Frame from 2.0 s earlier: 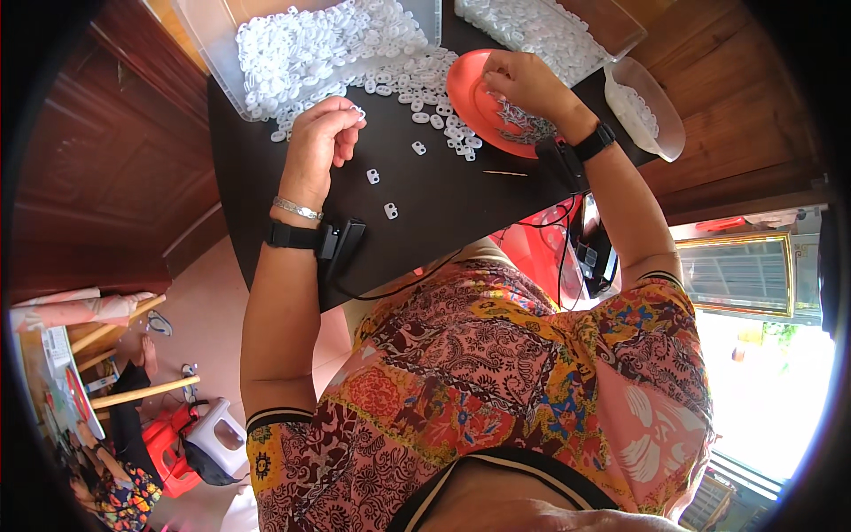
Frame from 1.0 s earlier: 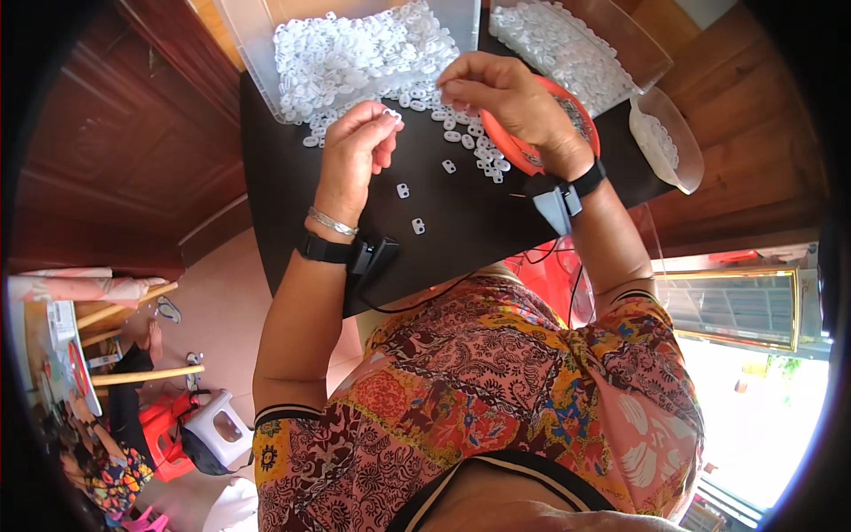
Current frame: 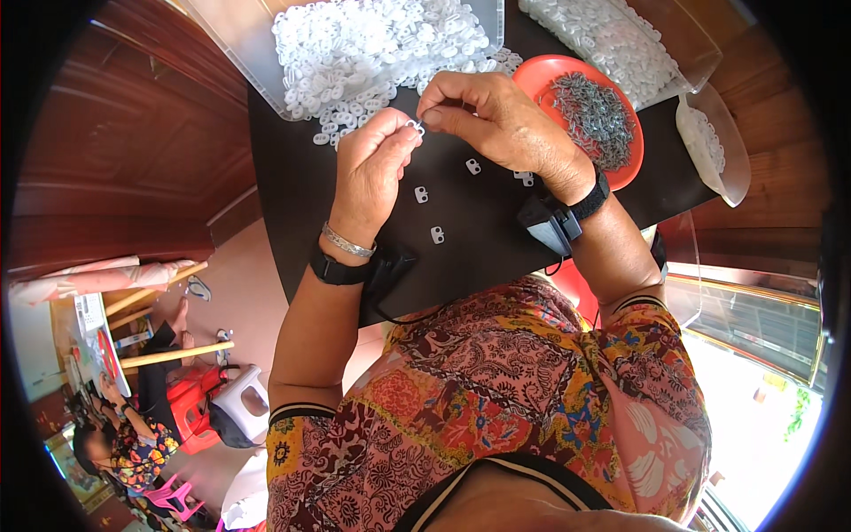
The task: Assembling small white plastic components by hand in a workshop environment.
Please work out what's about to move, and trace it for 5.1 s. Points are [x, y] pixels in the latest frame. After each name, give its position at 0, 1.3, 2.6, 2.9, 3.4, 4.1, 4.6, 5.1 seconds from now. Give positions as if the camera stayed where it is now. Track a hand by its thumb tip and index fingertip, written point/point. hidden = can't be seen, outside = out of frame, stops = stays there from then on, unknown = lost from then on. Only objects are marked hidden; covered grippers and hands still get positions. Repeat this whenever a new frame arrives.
white plastic clip half: [416, 128] [354, 105] [340, 101] [347, 101] [385, 116] [390, 122] stops
white plastic clip half: hidden [385, 130] [396, 125] [388, 101] [402, 95] [400, 99] [387, 111] [387, 119]
left hand: [412, 130]/[417, 144] [351, 105]/[361, 114] [339, 101]/[348, 109] [343, 102]/[353, 110] [379, 113]/[391, 126] [385, 119]/[394, 134] [385, 120]/[394, 133] [372, 117]/[390, 123]
right hand: [433, 120]/[429, 114] [462, 75]/[454, 64] [401, 121]/[406, 110] [396, 104]/[394, 98] [416, 89]/[402, 86] [412, 95]/[402, 91] [401, 112]/[396, 107] [394, 142]/[392, 115]

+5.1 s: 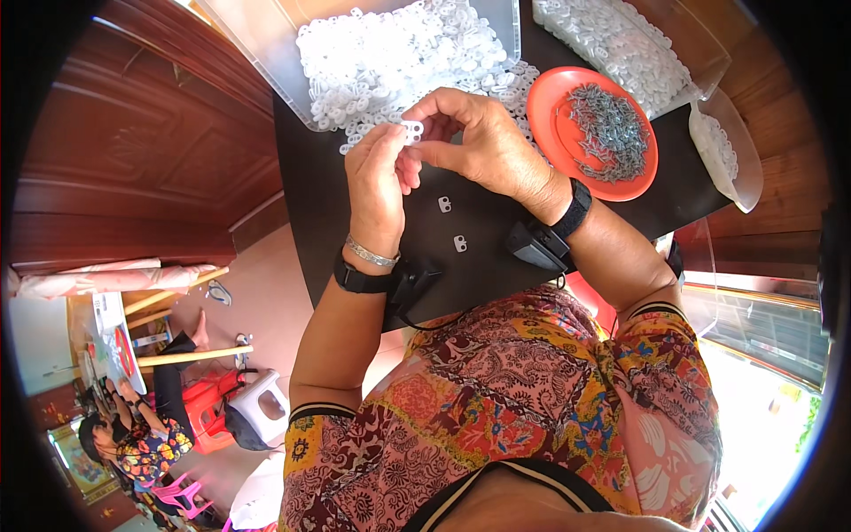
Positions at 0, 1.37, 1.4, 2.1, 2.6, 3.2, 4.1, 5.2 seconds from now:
white plastic clip half: [493, 177] [493, 177] [493, 177] [493, 177] [493, 177] [476, 154] [411, 125] [396, 120]
left hand: [397, 128]/[415, 134] [403, 131]/[422, 154] [402, 133]/[420, 156] [350, 117]/[375, 130] [353, 111]/[374, 121] [405, 117]/[420, 130] [411, 123]/[420, 137] [395, 118]/[405, 126]
right hand: [419, 153]/[416, 127] [418, 156]/[408, 135] [417, 157]/[408, 137] outside [507, 78]/[504, 65] [480, 149]/[483, 141] [456, 103]/[447, 92] [462, 44]/[464, 40]

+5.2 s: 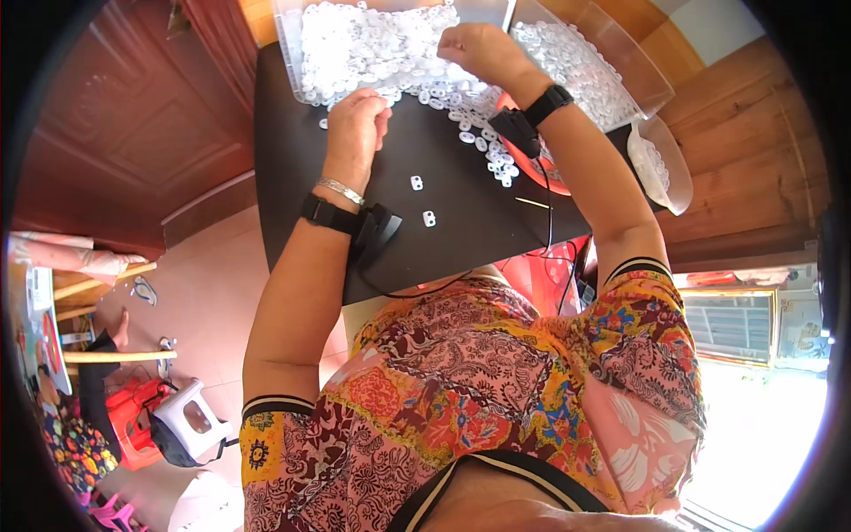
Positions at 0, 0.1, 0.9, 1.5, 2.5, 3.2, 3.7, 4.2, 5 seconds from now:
white plastic clip half: [386, 101] [386, 102] [403, 112] [404, 111] [422, 111] [421, 116] [358, 89] [367, 95] [382, 98]
left hand: [382, 101]/[388, 110] [382, 97]/[388, 112] [395, 108]/[399, 121] [401, 110]/[404, 123] [411, 114]/[411, 131] [412, 119]/[415, 136] [348, 90]/[357, 99] [356, 95]/[362, 105] [372, 97]/[380, 108]
right hand: [445, 53]/[447, 50] [469, 57]/[470, 52] [512, 114]/[515, 113] [525, 117]/[517, 115] [425, 99]/[418, 106] [423, 111]/[417, 114] [417, 167]/[409, 159] [488, 100]/[484, 90] [535, 119]/[534, 116]

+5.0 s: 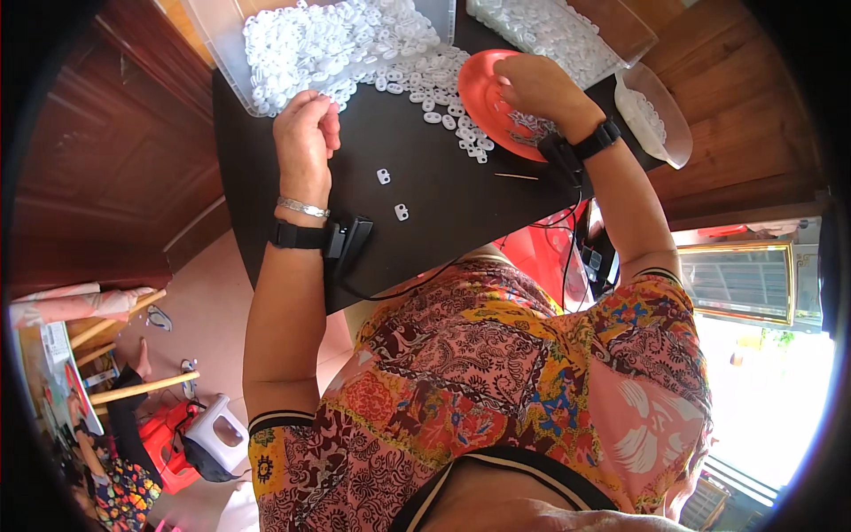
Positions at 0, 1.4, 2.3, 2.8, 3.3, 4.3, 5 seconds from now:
white plastic clip half: [328, 97] [327, 91] [352, 104] stops
white plastic clip half: hidden [362, 83] [350, 89] [353, 84] [347, 95] [348, 101] [351, 102]
left hand: [323, 97]/[334, 105] [324, 94]/[333, 97] [346, 102]/[357, 113] [347, 103]/[356, 116] [347, 105]/[356, 117] [334, 95]/[350, 108] [334, 99]/[346, 121]
right hand: [510, 84]/[509, 81] [367, 88]/[372, 79] [366, 89]/[357, 82] [370, 86]/[358, 77] [362, 98]/[350, 90] [350, 120]/[340, 93] [352, 117]/[345, 96]

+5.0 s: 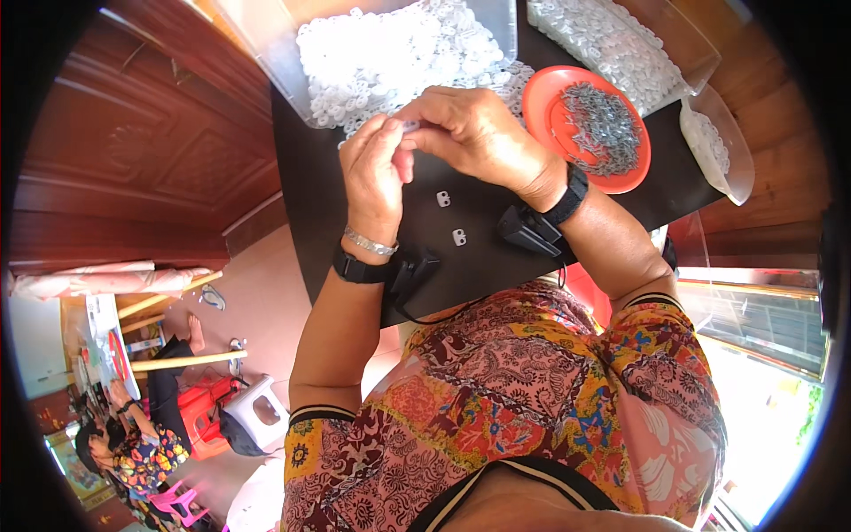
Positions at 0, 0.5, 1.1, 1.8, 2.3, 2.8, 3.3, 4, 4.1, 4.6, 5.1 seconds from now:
white plastic clip half: [410, 128] [412, 109] hidden hidden hidden hidden hidden hidden hidden hidden hidden
white plastic clip half: [410, 125] [412, 106] hidden hidden hidden hidden hidden hidden hidden hidden hidden
white plastic clip half: [443, 199] [443, 199] [443, 199] [440, 197] [436, 134] [440, 138] [432, 127] stops
small metal spring: hidden hidden hidden hidden hidden hidden hidden [487, 91] [461, 98] [436, 117] [435, 127]
left hand: [392, 121]/[404, 143] [386, 120]/[407, 138] [362, 112]/[382, 127] [377, 112]/[393, 127] [439, 138]/[443, 153] [437, 134]/[439, 153] [432, 124]/[435, 142] [436, 128]/[439, 145] stops
right hand: [411, 141]/[403, 119] [425, 115]/[423, 97] [510, 89]/[502, 73] [446, 196]/[447, 185] [442, 131]/[438, 125] [546, 112]/[553, 105] [553, 121]/[552, 119] [496, 90]/[497, 96] [471, 92]/[469, 100] [444, 108]/[439, 119] [442, 118]/[441, 126]

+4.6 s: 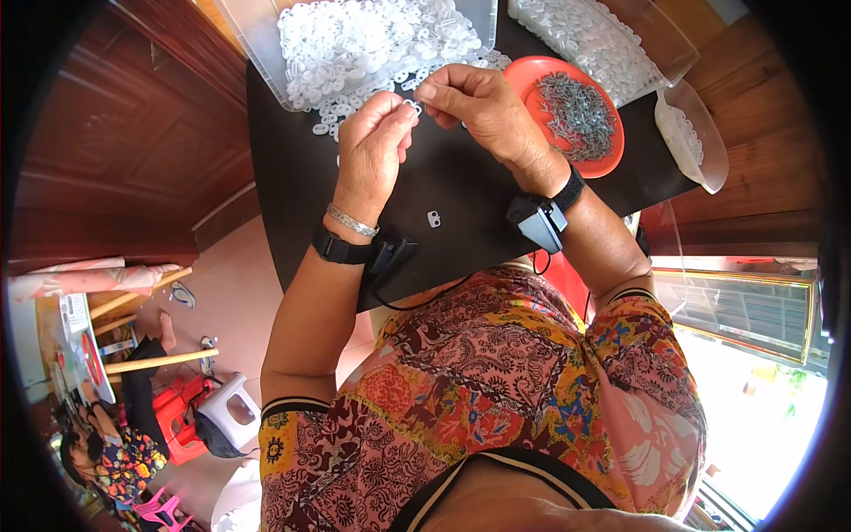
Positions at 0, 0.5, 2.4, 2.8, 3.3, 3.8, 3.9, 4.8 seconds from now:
white plastic clip half: [412, 108] [412, 111] [338, 92] [337, 97] [345, 93] [380, 101] stops
white plastic clip half: hidden hidden hidden hidden [382, 113] [387, 83] [386, 82] [378, 95]
small metal spring: [415, 98] [414, 109] hidden hidden hidden [380, 94] [384, 95] hidden
left hand: [411, 107]/[413, 126] [413, 112]/[414, 132] [337, 92]/[346, 98] [333, 93]/[342, 100] [341, 93]/[351, 100] [381, 102]/[389, 110] stops
right hand: [424, 89]/[418, 100] [421, 99]/[419, 108] [415, 102]/[406, 99] [384, 106]/[377, 96] [391, 115]/[390, 103] [401, 78]/[389, 75] [400, 79]/[390, 75] [394, 95]/[386, 87]

